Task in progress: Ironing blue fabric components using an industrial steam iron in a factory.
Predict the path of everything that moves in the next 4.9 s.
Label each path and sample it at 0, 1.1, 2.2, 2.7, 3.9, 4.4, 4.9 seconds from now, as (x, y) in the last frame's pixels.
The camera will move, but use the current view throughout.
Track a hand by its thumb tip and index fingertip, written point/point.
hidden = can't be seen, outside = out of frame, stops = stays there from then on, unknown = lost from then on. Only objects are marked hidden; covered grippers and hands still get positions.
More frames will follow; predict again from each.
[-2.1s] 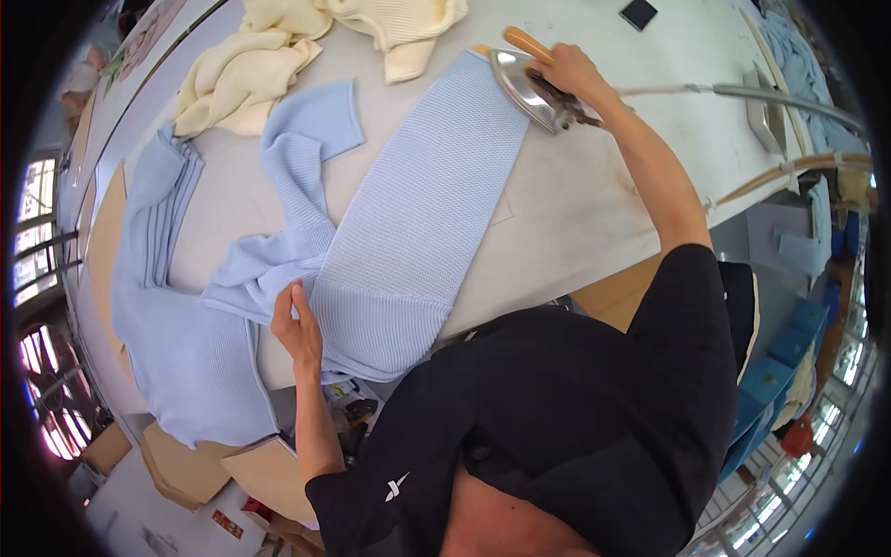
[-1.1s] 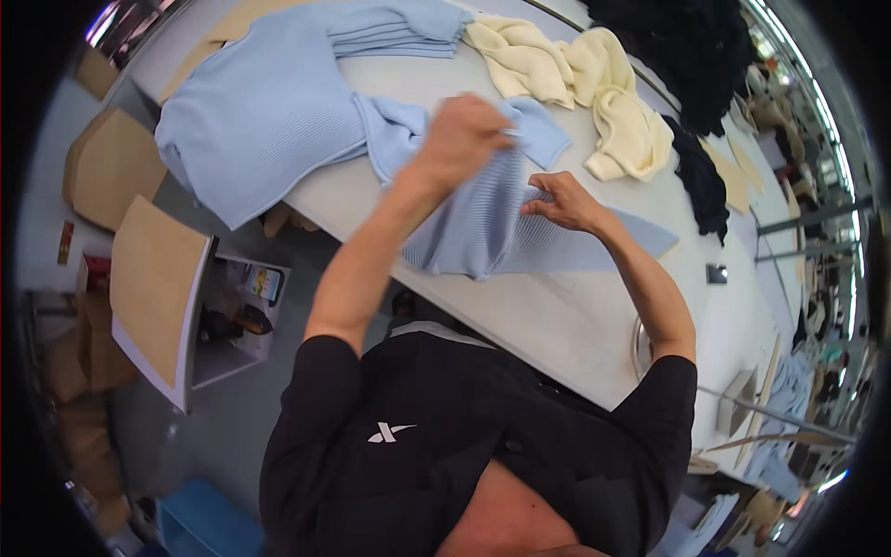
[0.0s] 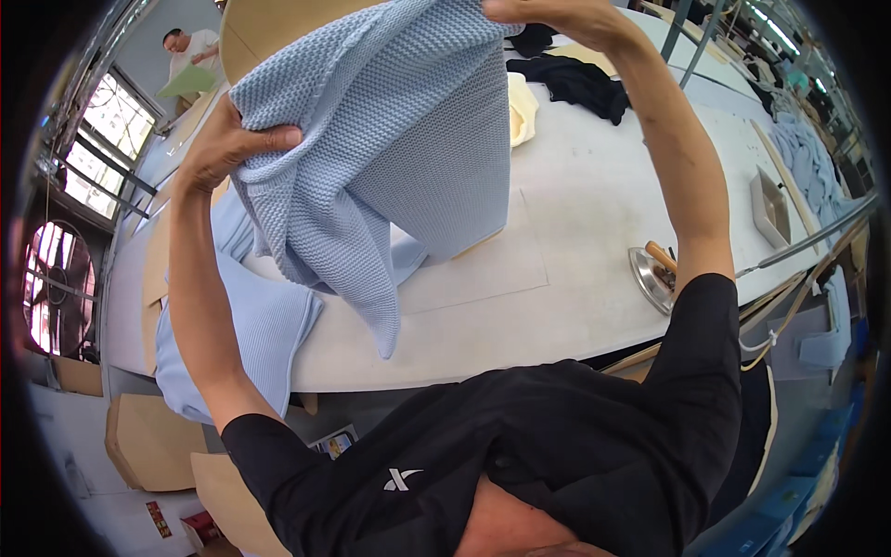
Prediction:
light blue knit sweater: (376, 153) (464, 223) (469, 282) (461, 267) (462, 99) (462, 104) (464, 132)
wooden sleeve board: (278, 25) (590, 255) (591, 314) (583, 266) (492, 220) (501, 245) (518, 260)
left hand: (294, 143)/(283, 81) (461, 288)/(467, 231) (512, 212)/(515, 181) (504, 187)/(505, 158) outside (363, 52)/(388, 52) (366, 15)/(393, 20)
right hand: (475, 26)/(469, 19) (594, 176)/(573, 193) (617, 279)/(647, 289) (555, 240)/(595, 239) (487, 11)/(512, 20) (500, 73)/(517, 67) (527, 37)/(527, 36)

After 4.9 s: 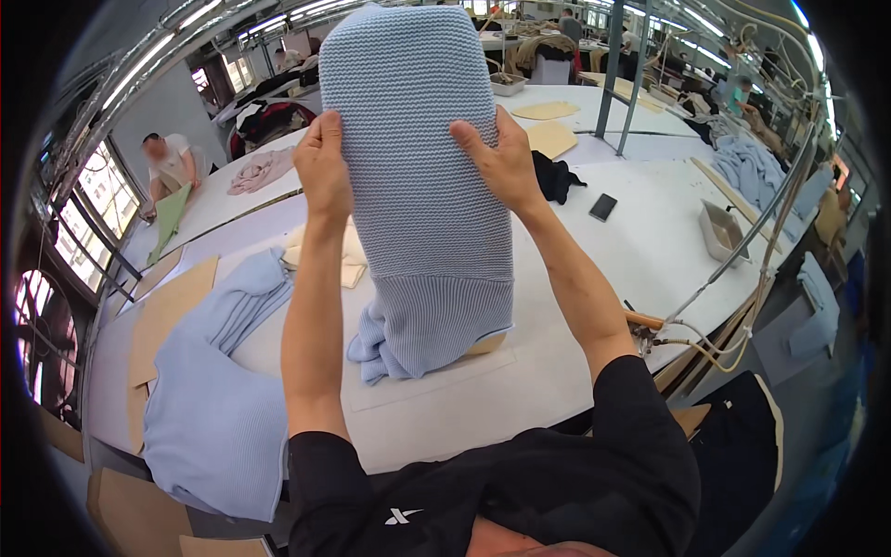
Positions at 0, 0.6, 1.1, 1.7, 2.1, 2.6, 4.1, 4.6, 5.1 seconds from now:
light blue knit sweater: (425, 237) (432, 237) (441, 238) (439, 240) (496, 260) (510, 231) (468, 280) (485, 284) (477, 298)
wooden sleeve board: (487, 344) (409, 20) (417, 29) (493, 20) (631, 7) (559, 47) hidden hidden (627, 95)
left hand: (341, 138)/(362, 141) (320, 64)/(342, 54) (333, 70)/(328, 50) (342, 77)/(367, 86) (441, 144)/(452, 165) (435, 197)/(440, 215) (429, 291)/(427, 280) (445, 284)/(441, 274) (440, 323)/(437, 317)
right hand: (467, 151)/(469, 147) (480, 32)/(467, 36) (490, 35)/(484, 24) outside (619, 166)/(601, 144) (614, 160)/(586, 139) (534, 33)/(562, 42) (577, 46)/(600, 59) (580, 55)/(599, 66)

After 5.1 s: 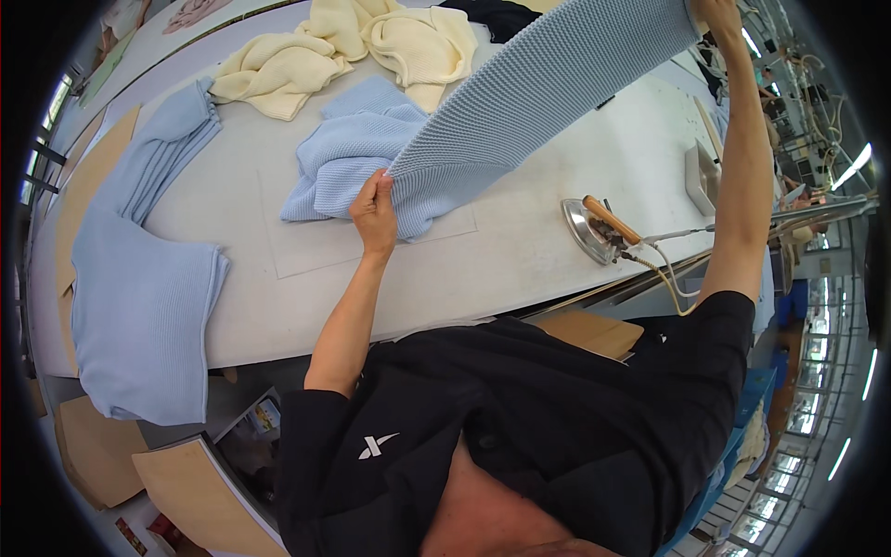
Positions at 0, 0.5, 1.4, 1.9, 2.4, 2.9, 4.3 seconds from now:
light blue knit sweater: (452, 153) (382, 189) (354, 276) (366, 267) (373, 268) (353, 278) (341, 263)
wooden sleeve board: (700, 17) (621, 27) (511, 162) stops
left hand: (392, 175)/(389, 168) (322, 211)/(310, 208) (302, 242)/(286, 232) (303, 239)/(287, 227) stops

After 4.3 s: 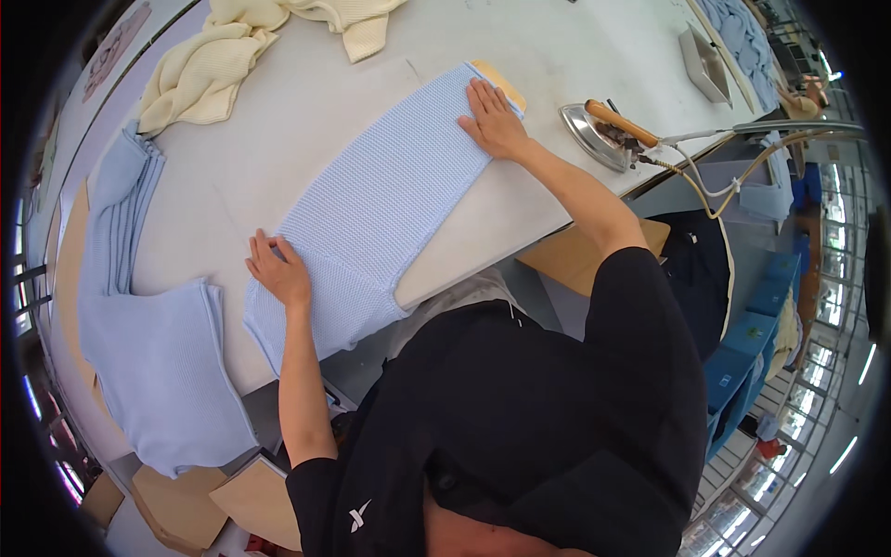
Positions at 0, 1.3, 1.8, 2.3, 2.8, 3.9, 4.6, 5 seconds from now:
steam iron with wooden handle: (604, 134) (589, 130) (504, 55) (369, 133) (291, 243) (402, 191) (441, 135) (423, 167)
left hand: (279, 238)/(259, 230) (492, 115)/(471, 89) (480, 132)/(463, 109) (391, 255)/(368, 224) (369, 306)/(348, 279) (356, 319)/(349, 297) stops
right hand: (461, 114)/(468, 84) (629, 140)/(633, 128) (525, 48)/(544, 50) (391, 104)/(419, 96) (306, 199)/(321, 182) (432, 171)/(430, 157) (459, 131)/(459, 119) (435, 156)/(434, 146)

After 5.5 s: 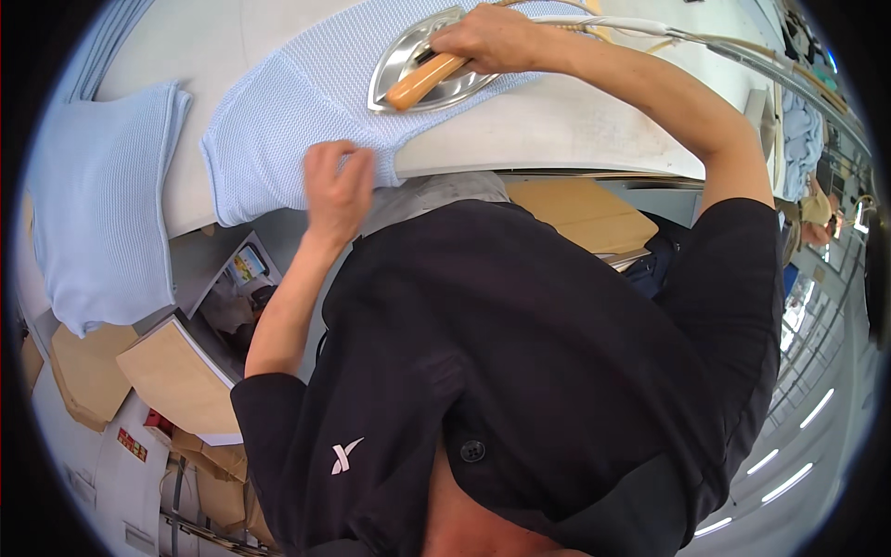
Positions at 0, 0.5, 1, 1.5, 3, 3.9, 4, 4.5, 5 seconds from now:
steam iron with wooden handle: (429, 67) (418, 79) (518, 26) (632, 53) (474, 24) (359, 11) (341, 26) (461, 17) (539, 56)
left hand: (355, 158)/(355, 144) (375, 164)/(379, 157) (362, 145)/(367, 136) (573, 53)/(572, 29) (377, 156)/(378, 151) (330, 95)/(300, 63) (317, 108)/(287, 80) (277, 139)/(270, 122) outside
right hand: (449, 68)/(453, 55) (450, 72)/(448, 64) (531, 29)/(546, 30) (645, 49)/(650, 64) (485, 12)/(511, 17) (334, 11)/outside (327, 16)/(347, 3) (463, 13)/(479, 21) (550, 64)/(567, 64)

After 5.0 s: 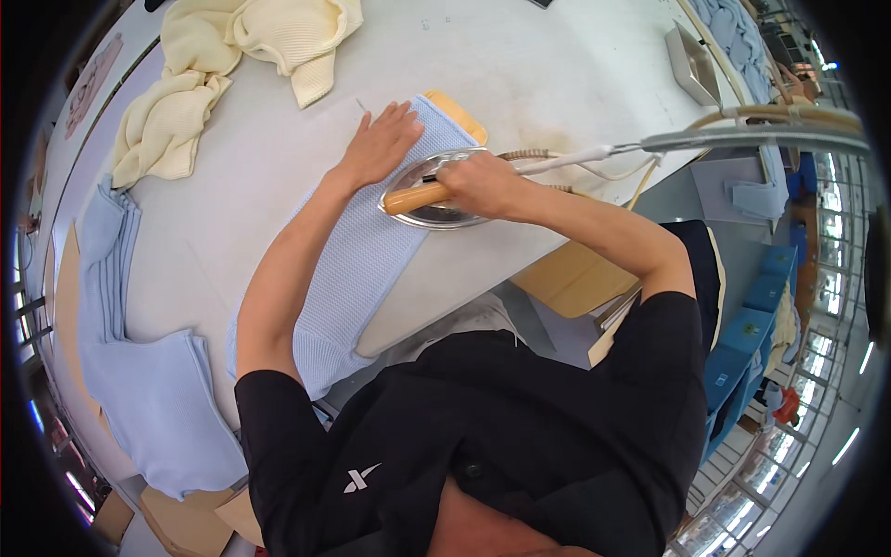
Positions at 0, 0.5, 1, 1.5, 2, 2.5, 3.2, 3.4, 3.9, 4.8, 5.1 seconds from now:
steam iron with wooden handle: (433, 194) (423, 95) (426, 141) (328, 306) (458, 179) (556, 123) (485, 162) (370, 284) (426, 233) (576, 116) (576, 116)
light blue knit sweater: (348, 272) (348, 272) (348, 272) (348, 272) (348, 272) (348, 272) (348, 272) (348, 272) (348, 272) (320, 280) (271, 315)
wooden sleeve board: (457, 114) (457, 114) (457, 114) (457, 114) (457, 114) (457, 114) (457, 114) (457, 114) (457, 114) (457, 114) (431, 103)
left hand: (415, 130)/(408, 115) (349, 144)/(349, 138) (367, 282)/(354, 256) (283, 363)/(267, 350) (279, 374)/(268, 362) (341, 340)/(318, 319) (383, 316)/(360, 287) (299, 350)/(279, 335) (283, 386)/(270, 377) (270, 381)/(262, 380) (231, 420)/(224, 416)
right hand: (445, 195)/(460, 183) (424, 90)/(436, 84) (423, 127)/(439, 119) (331, 305)/(338, 295) (464, 167)/(486, 161) (563, 98)/(584, 103) (498, 141)/(524, 138) (387, 266)/(400, 254) (436, 224)/(453, 216) (480, 80)/(494, 87) (423, 47)/(429, 77)

